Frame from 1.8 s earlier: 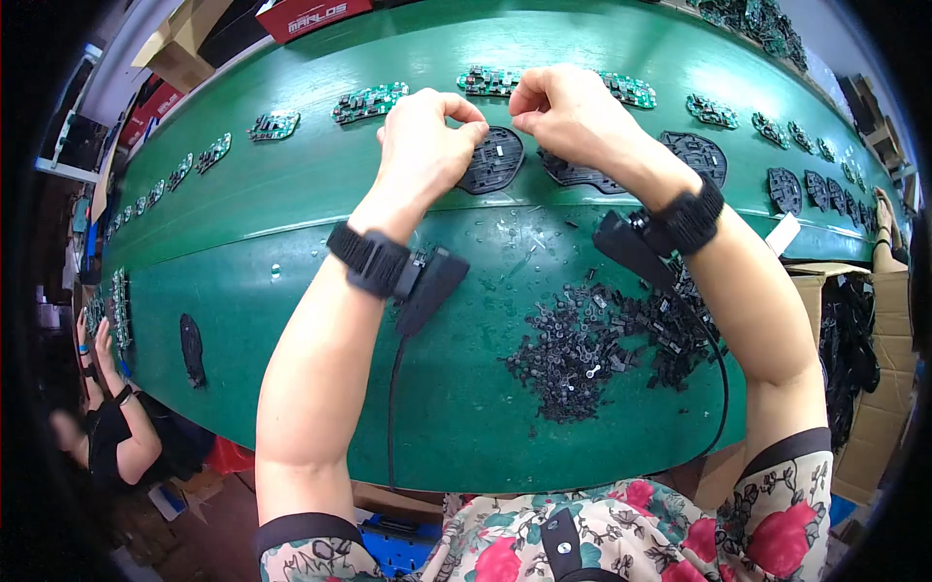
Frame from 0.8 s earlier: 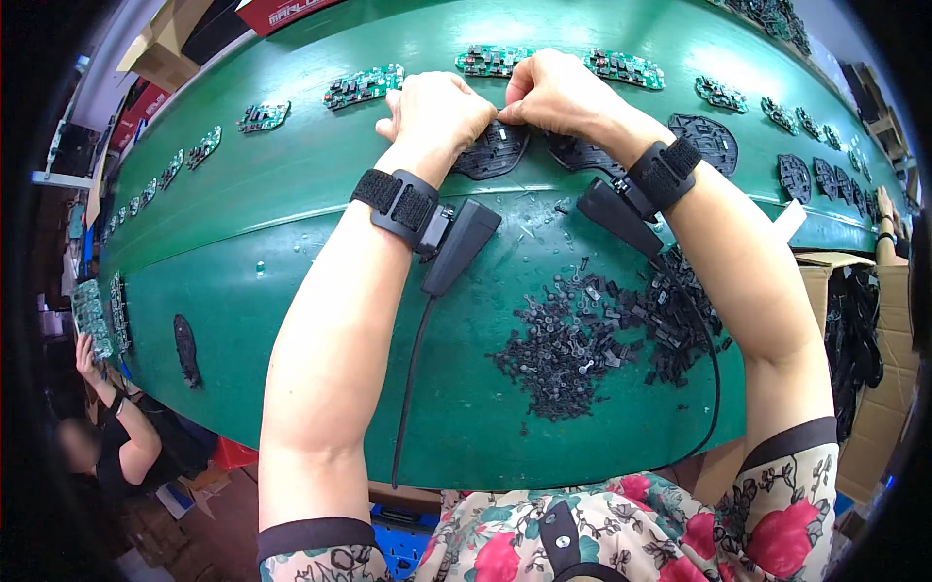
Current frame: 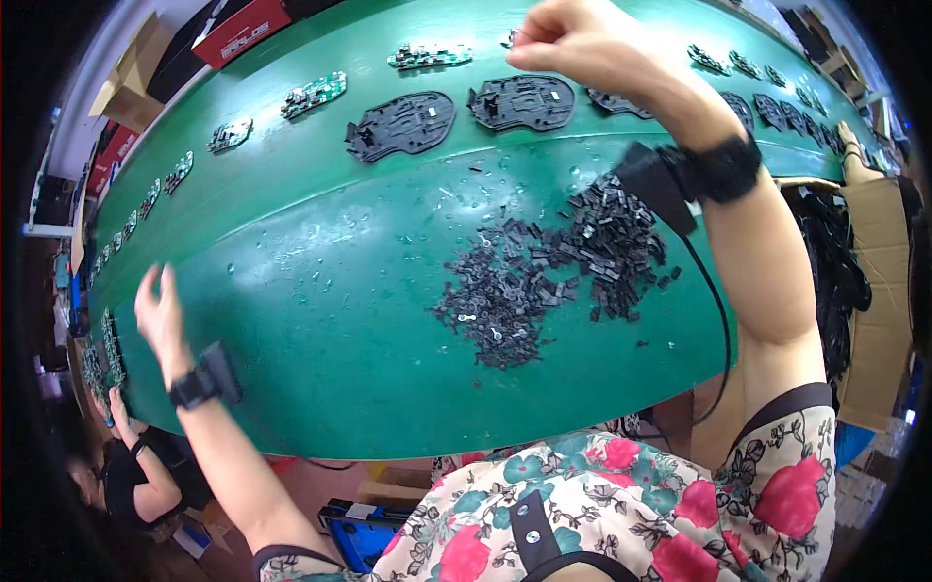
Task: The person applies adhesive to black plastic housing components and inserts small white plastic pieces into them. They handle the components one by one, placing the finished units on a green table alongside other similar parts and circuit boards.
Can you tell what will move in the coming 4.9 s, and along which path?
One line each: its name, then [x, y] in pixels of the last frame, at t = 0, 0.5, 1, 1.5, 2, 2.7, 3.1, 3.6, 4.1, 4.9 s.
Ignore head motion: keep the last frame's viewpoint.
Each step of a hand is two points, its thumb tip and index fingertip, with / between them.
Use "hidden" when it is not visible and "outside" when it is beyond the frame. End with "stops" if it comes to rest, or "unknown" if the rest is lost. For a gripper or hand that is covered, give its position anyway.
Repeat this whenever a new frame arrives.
black plastic mouse base: [173, 354] [189, 331] [282, 196] [330, 149] [327, 142] [321, 135] stops
left hand: [165, 268]/[155, 266] [192, 346]/[176, 348] [284, 213]/[263, 196] [316, 151]/[308, 132] [322, 143]/[311, 123] [448, 270]/[441, 260] [394, 264]/[381, 258] [359, 203]/[353, 197] [358, 128]/[352, 125] [362, 127]/[357, 119]
right hand: [507, 65]/[521, 60] [584, 199]/[590, 186] [533, 156]/[536, 148] [441, 94]/[435, 93] [443, 99]/[456, 85] [452, 85]/[462, 83] [423, 236]/[430, 225] [381, 198]/[393, 193] [382, 116]/[397, 113] [402, 119]/[414, 117]

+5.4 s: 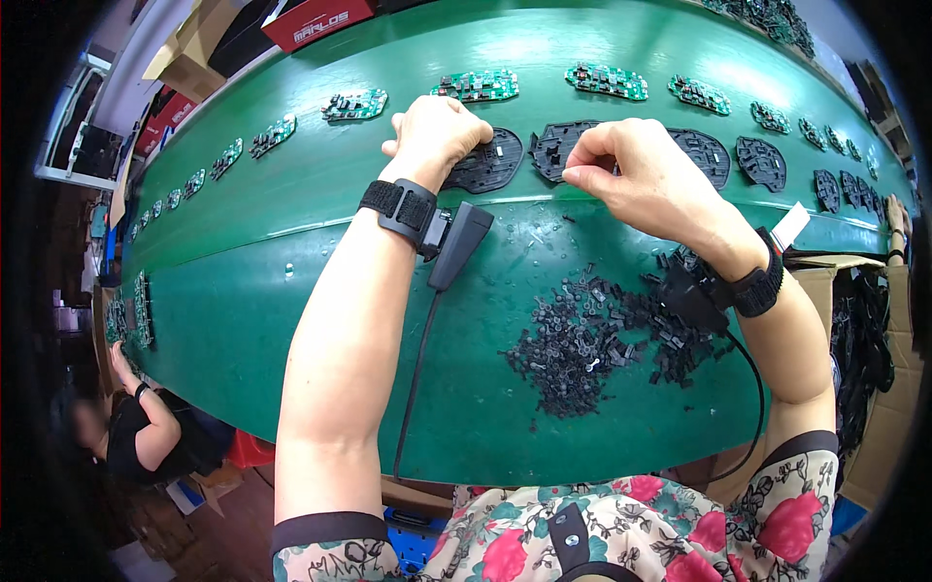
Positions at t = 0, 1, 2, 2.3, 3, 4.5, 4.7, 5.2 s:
left hand: [478, 139]/[469, 135] [426, 118]/[412, 119] [375, 290]/[374, 290] [377, 291]/[374, 290] [375, 273]/[372, 274] [816, 309]/[834, 262] [813, 307]/[828, 265] [807, 293]/[817, 263]
right hand: [575, 174]/[579, 172] [662, 249]/[672, 242] [511, 131]/[512, 125] [511, 133]/[522, 116] [553, 100]/[553, 96] [845, 256]/[851, 213] [843, 258]/[848, 217] [838, 231]/[841, 217]

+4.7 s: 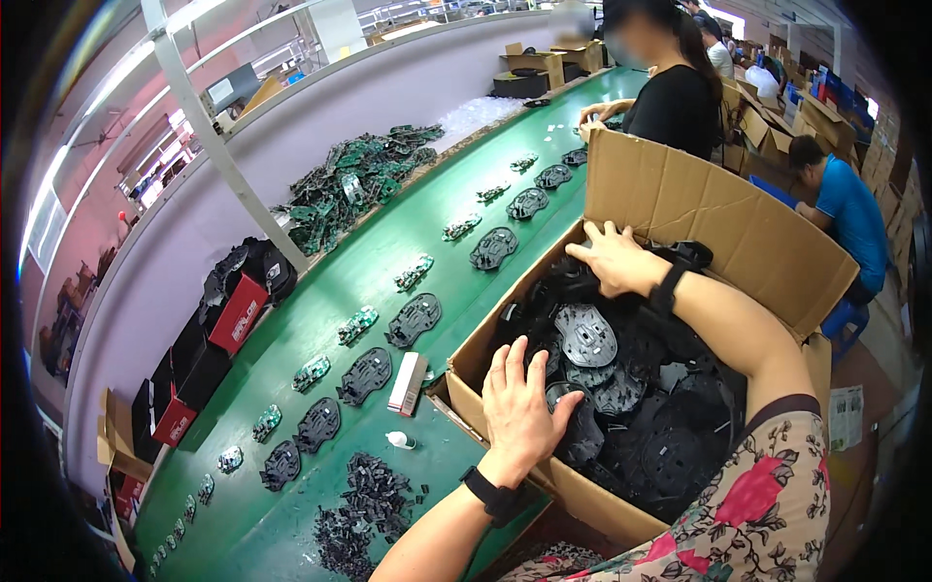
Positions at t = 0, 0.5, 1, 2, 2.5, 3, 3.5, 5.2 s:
bunch of black plastic mouse bases: hidden hidden hidden [467, 265] [246, 561] [298, 574] [292, 574] [304, 581]
left hand: [575, 395]/[543, 354] [554, 395]/[532, 368] [535, 386]/[523, 366] [362, 480]/[357, 460] outside outside outside outside
right hand: [610, 284]/[576, 252] [575, 280]/[568, 265] [572, 267]/[567, 260] [559, 347]/[493, 330] outside outside outside [234, 563]/[233, 558]

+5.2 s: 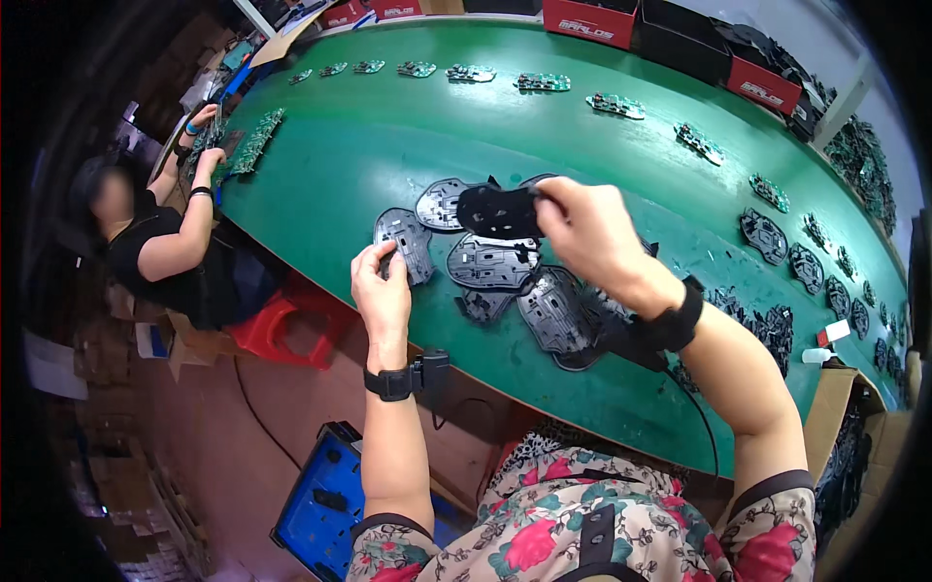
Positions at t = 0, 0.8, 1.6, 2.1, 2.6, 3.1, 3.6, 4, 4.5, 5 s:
bunch of black plastic mouse bases: [492, 262] [547, 256] [516, 258] stops
small white glue bottle: [818, 355] [818, 355] [816, 346] [659, 286] [637, 285] [528, 208] [491, 209] [523, 241] [525, 257] [544, 158]
left hand: [393, 255]/[385, 239] [508, 256]/[509, 230] [421, 270]/[423, 264] [372, 261]/[375, 256] [382, 265]/[384, 259] [387, 264]/[388, 260] [400, 262]/[395, 257] [396, 262]/[393, 257] [393, 259]/[391, 256] [396, 263]/[394, 264]
right hand: [544, 205]/[540, 196] [647, 323]/[653, 297] [810, 342]/[816, 332] [659, 309]/[668, 279] [640, 303]/[638, 281] [520, 228]/[530, 210] [487, 229]/[492, 211] [535, 264]/[533, 241] [544, 281]/[535, 258] [542, 173]/[549, 160]

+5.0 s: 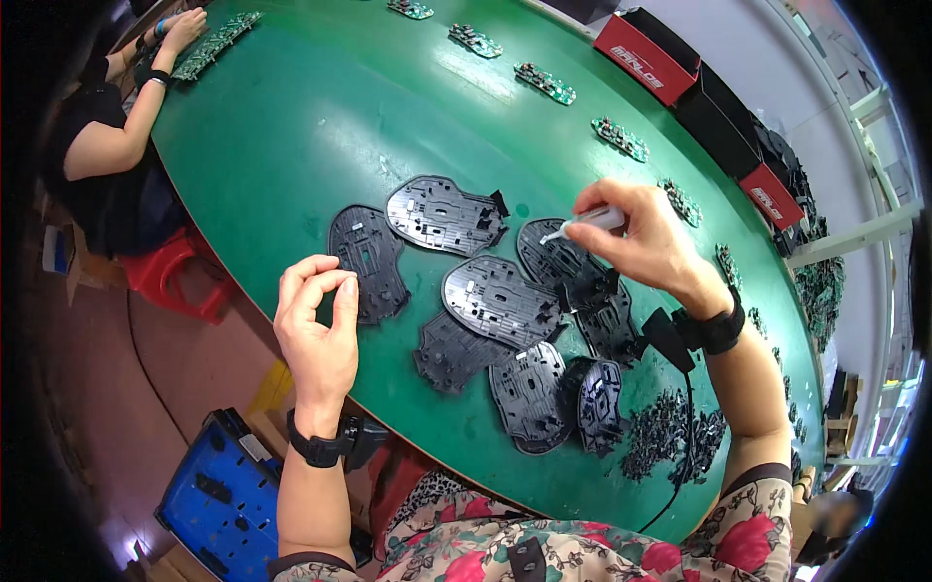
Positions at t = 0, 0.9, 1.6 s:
small white glue bottle: [594, 221] [443, 177] [379, 191]
right hand: [578, 234]/[586, 216] [428, 194]/[436, 172] [366, 210]/[372, 185]

